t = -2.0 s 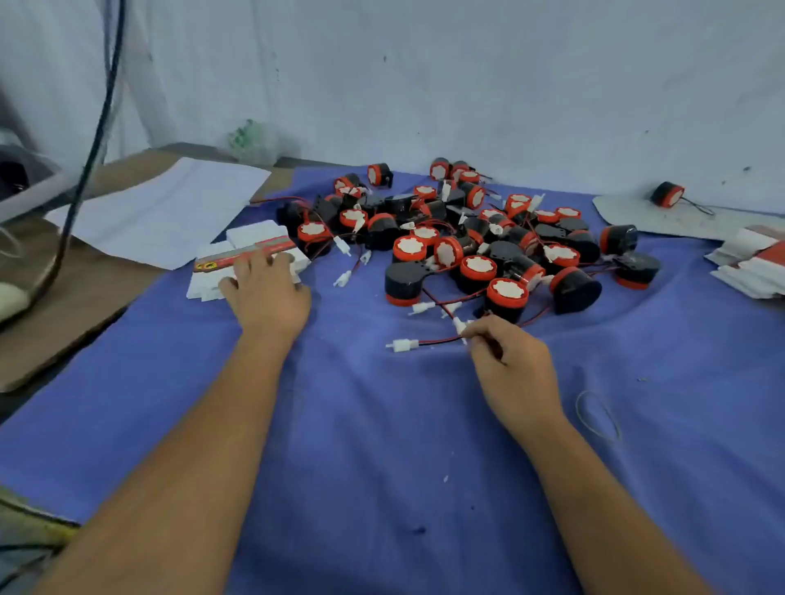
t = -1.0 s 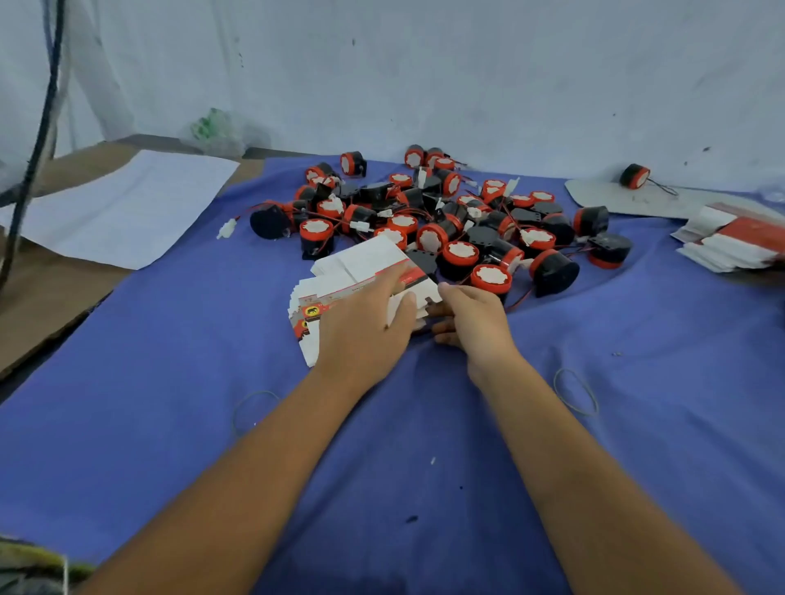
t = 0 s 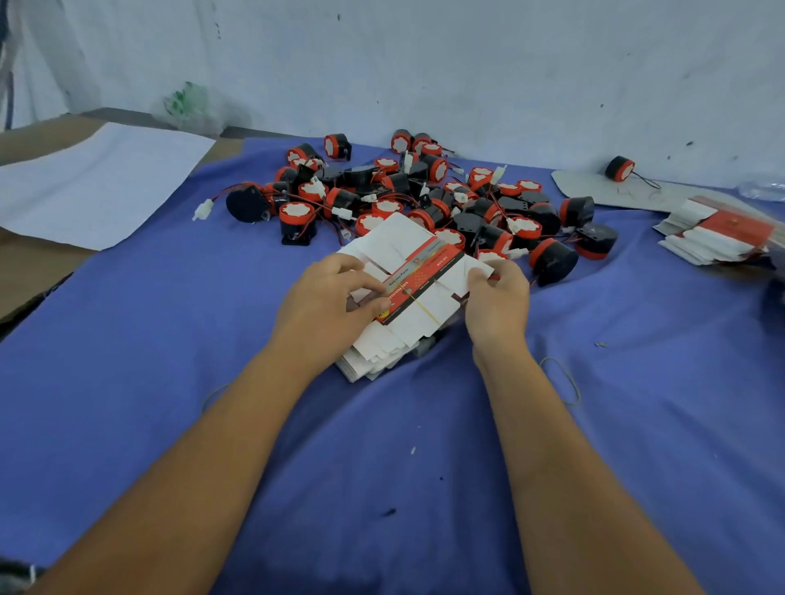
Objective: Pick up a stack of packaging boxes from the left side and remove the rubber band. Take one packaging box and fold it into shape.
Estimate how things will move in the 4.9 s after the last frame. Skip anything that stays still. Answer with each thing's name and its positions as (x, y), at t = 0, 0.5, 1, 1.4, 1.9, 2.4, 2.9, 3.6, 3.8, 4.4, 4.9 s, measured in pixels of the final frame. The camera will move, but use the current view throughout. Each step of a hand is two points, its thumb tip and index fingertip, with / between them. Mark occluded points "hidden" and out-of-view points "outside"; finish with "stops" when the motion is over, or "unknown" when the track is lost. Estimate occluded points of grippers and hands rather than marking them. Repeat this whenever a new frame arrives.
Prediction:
banded stack of flat red-and-white boxes: (402, 298) (384, 309) (385, 323) (393, 324) (396, 344) (396, 353) (396, 325) (195, 282) stops
red-and-white packaging box: hidden hidden hidden (405, 292) (405, 307) (417, 320) (498, 255) (496, 249) (455, 266) (428, 253) (467, 265)
left hand: (385, 298)/(386, 289) (380, 288)/(371, 280) (394, 308)/(378, 286) (360, 278)/(372, 260) (375, 308)/(400, 272) (376, 290)/(395, 275) (352, 283)/(368, 293) (379, 259)/(395, 239) (419, 236)/(428, 205) (401, 239)/(427, 216) (456, 260)/(447, 211)
right hand: (480, 269)/(474, 266) (439, 277)/(446, 260) (406, 296)/(428, 276) (457, 264)/(465, 264) (454, 268)/(452, 268) (456, 275)/(450, 271) (543, 267)/(544, 263) (526, 279)/(524, 262) (491, 287)/(502, 257) (459, 284)/(448, 285) (516, 246)/(496, 249)

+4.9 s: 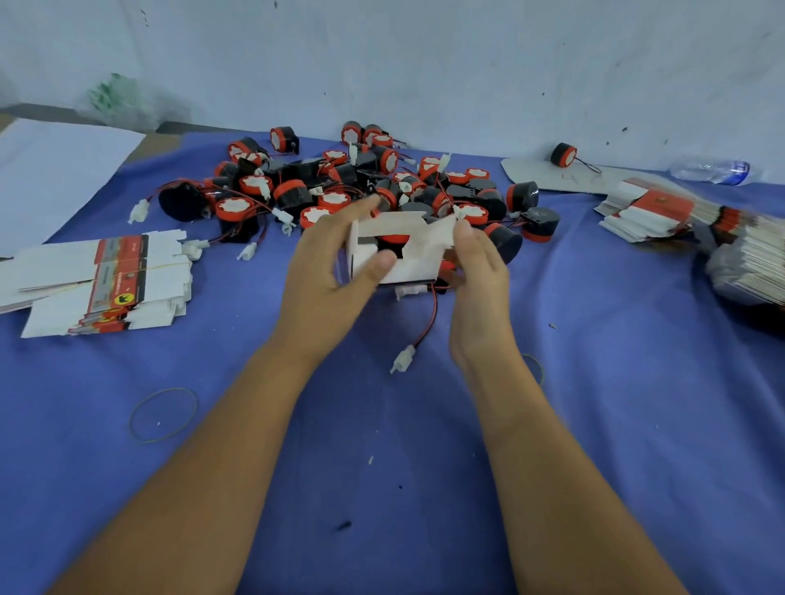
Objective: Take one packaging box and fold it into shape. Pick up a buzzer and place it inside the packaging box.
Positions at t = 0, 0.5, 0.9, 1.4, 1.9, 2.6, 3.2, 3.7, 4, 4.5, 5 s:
red-and-white packaging box: (402, 250) (391, 285) (397, 285) (396, 294) (386, 287) (368, 242) (383, 261) (308, 214) (378, 239) (377, 270) (383, 273)
black-and-red buzzer with cable: (442, 254) (442, 254) (442, 254) (442, 254) (442, 254) (442, 254) (442, 254) (441, 257) (462, 244) (393, 257) (380, 278)
left hand: (389, 246)/(377, 196) (345, 221)/(392, 220) (363, 251)/(372, 216) (375, 256)/(393, 258) (363, 230)/(390, 221) (358, 230)/(364, 228) (399, 293)/(373, 235) (314, 224)/(299, 232) (366, 245)/(380, 243) (399, 309)/(367, 264) (390, 311)/(372, 261)
right hand: (449, 228)/(432, 234) (398, 274)/(404, 249) (445, 235)/(400, 233) (405, 268)/(397, 265) (419, 250)/(404, 260) (397, 295)/(394, 276) (409, 310)/(382, 294) (426, 260)/(454, 234) (450, 246)/(476, 233) (422, 282)/(400, 230) (390, 296)/(379, 266)

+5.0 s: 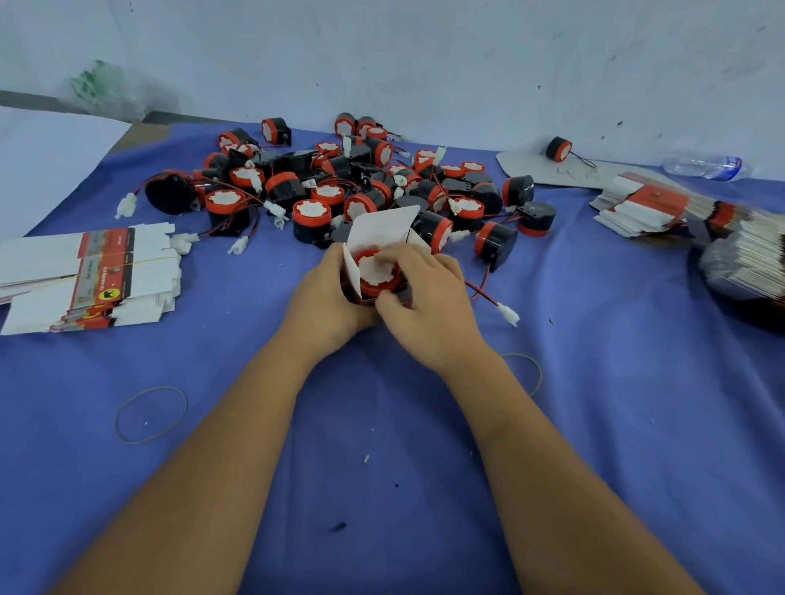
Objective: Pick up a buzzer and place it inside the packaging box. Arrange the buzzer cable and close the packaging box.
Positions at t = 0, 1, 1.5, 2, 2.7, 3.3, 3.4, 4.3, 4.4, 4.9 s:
red-and-white packaging box: (378, 267) (384, 288) (385, 287) (390, 295) (386, 288) (385, 289) (385, 291) (385, 295) (384, 295) (379, 292)
black-and-red buzzer with cable: (375, 272) (380, 287) (374, 281) (379, 288) (374, 282) (385, 285) (384, 286) hidden hidden hidden
left hand: (385, 306)/(367, 255) (393, 323)/(379, 254) (385, 269)/(376, 241) (383, 283)/(391, 240) (374, 269)/(374, 233) (368, 268)/(374, 234) (369, 274)/(371, 231) (355, 273)/(369, 262) (366, 297)/(369, 262) (363, 292)/(360, 261)
right hand: (385, 291)/(374, 260) (414, 261)/(403, 253) (402, 261)/(392, 264) (418, 252)/(408, 229) (404, 282)/(387, 278) (411, 267)/(396, 240) (405, 267)/(419, 237) (430, 303)/(399, 266) (429, 301)/(395, 266) (396, 290)/(393, 262)

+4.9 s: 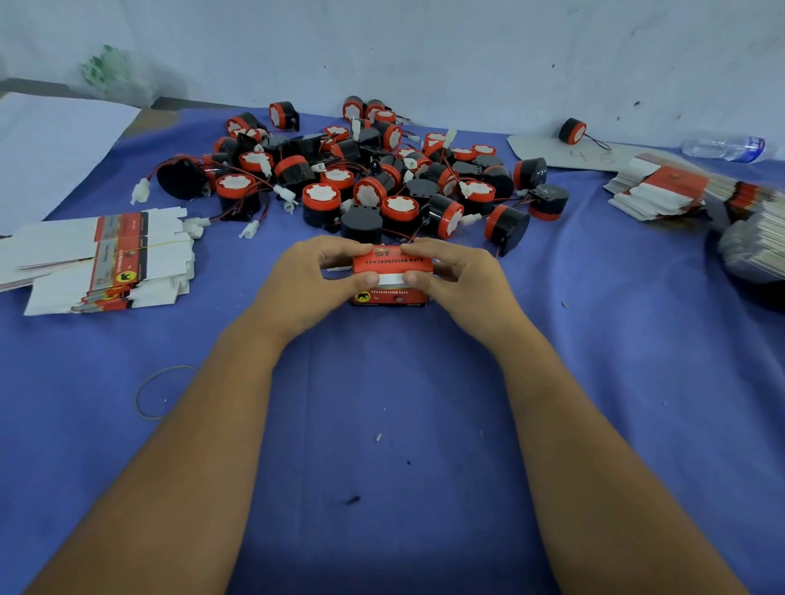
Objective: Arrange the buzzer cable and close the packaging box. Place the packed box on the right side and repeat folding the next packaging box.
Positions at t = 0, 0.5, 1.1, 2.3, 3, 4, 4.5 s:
banded stack of flat red-and-white boxes: (113, 261) (113, 261) (113, 261) (113, 261) (113, 261) (179, 255) (267, 262)
red-and-white packaging box: (390, 275) (389, 275) (389, 269) (389, 266) (631, 267) (620, 274) (620, 274)
left hand: (374, 275)/(370, 244) (370, 253)/(370, 236) (378, 281)/(374, 266) (370, 279)/(367, 270) (360, 280)/(368, 279) (266, 232)/(276, 224) (351, 286)/(360, 293)
right hand: (407, 273)/(403, 245) (410, 252)/(405, 241) (396, 280)/(414, 267) (398, 284)/(401, 231) (584, 265)/(654, 251) (318, 253)/(316, 238) (361, 240)/(364, 239)

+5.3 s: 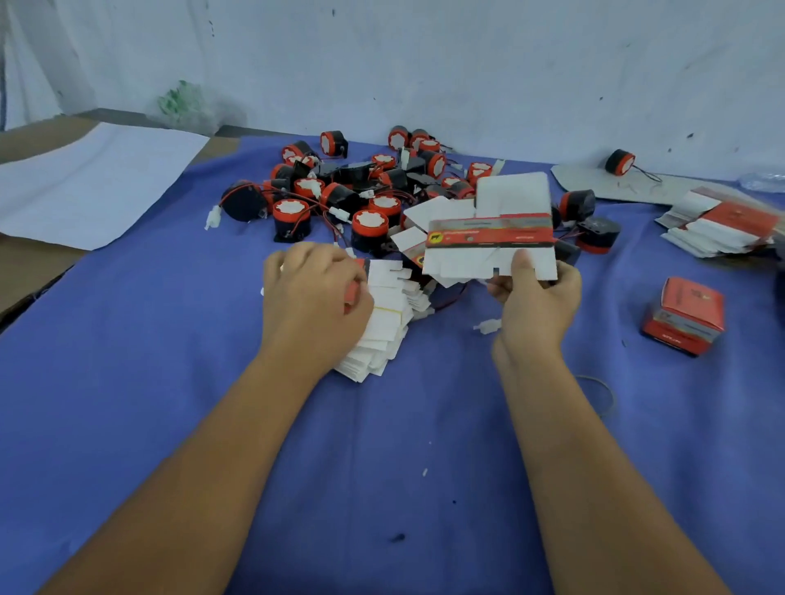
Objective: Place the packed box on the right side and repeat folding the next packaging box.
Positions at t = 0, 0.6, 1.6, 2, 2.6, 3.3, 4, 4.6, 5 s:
banded stack of flat red-and-white boxes: (356, 313) (150, 301) stops
red-and-white packaging box: (493, 233) (563, 233) (438, 223) (427, 238) (476, 250) (457, 283) stops
left hand: (357, 282)/(359, 290) (283, 266)/(292, 255) (423, 251)/(431, 179) (433, 234)/(431, 206) (477, 258)/(464, 201) (441, 251)/(446, 214) (433, 257)/(446, 216) (441, 280)/(457, 240) (443, 265)/(454, 233)
right hand: (524, 255)/(534, 259) (540, 274)/(549, 273) (457, 273)/(464, 240) (476, 256)/(455, 266) (533, 234)/(513, 234) (484, 272)/(483, 231) (478, 260)/(470, 227) (466, 288)/(463, 251) (497, 255)/(472, 246)

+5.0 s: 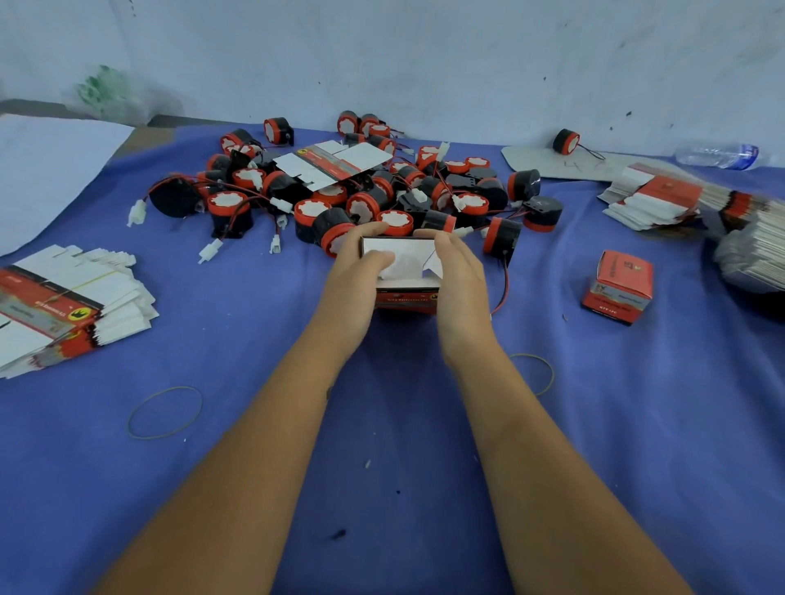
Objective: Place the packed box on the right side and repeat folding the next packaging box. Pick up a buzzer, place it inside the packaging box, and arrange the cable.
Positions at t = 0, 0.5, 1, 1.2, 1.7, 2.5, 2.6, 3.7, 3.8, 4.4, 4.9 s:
red-and-white packaging box: (402, 270) (402, 267) (330, 209) (312, 214) (356, 227) (376, 260) (376, 259) (376, 260) (375, 261) (383, 268) (391, 288)
black-and-red buzzer with cable: (438, 222) (438, 222) (438, 222) (438, 222) (440, 235) (463, 204) (423, 209) (370, 268) (367, 270) (372, 271) (384, 287)
left hand: (382, 251)/(391, 218) (366, 222)/(381, 184) (347, 232)/(331, 222) (331, 234)/(307, 227) (383, 242)/(335, 227) (391, 300)/(349, 240) (387, 298)/(352, 240) (378, 297)/(365, 251) (393, 290)/(359, 248) (395, 293)/(369, 245) (392, 316)/(389, 251)
right hand: (435, 238)/(411, 230) (440, 223)/(409, 224) (436, 257)/(449, 223) (395, 290)/(394, 285) (487, 279)/(499, 265) (453, 235)/(477, 200) (433, 238)/(433, 215) (371, 275)/(373, 267) (395, 260)/(393, 277) (424, 251)/(417, 247) (409, 255)/(413, 226)

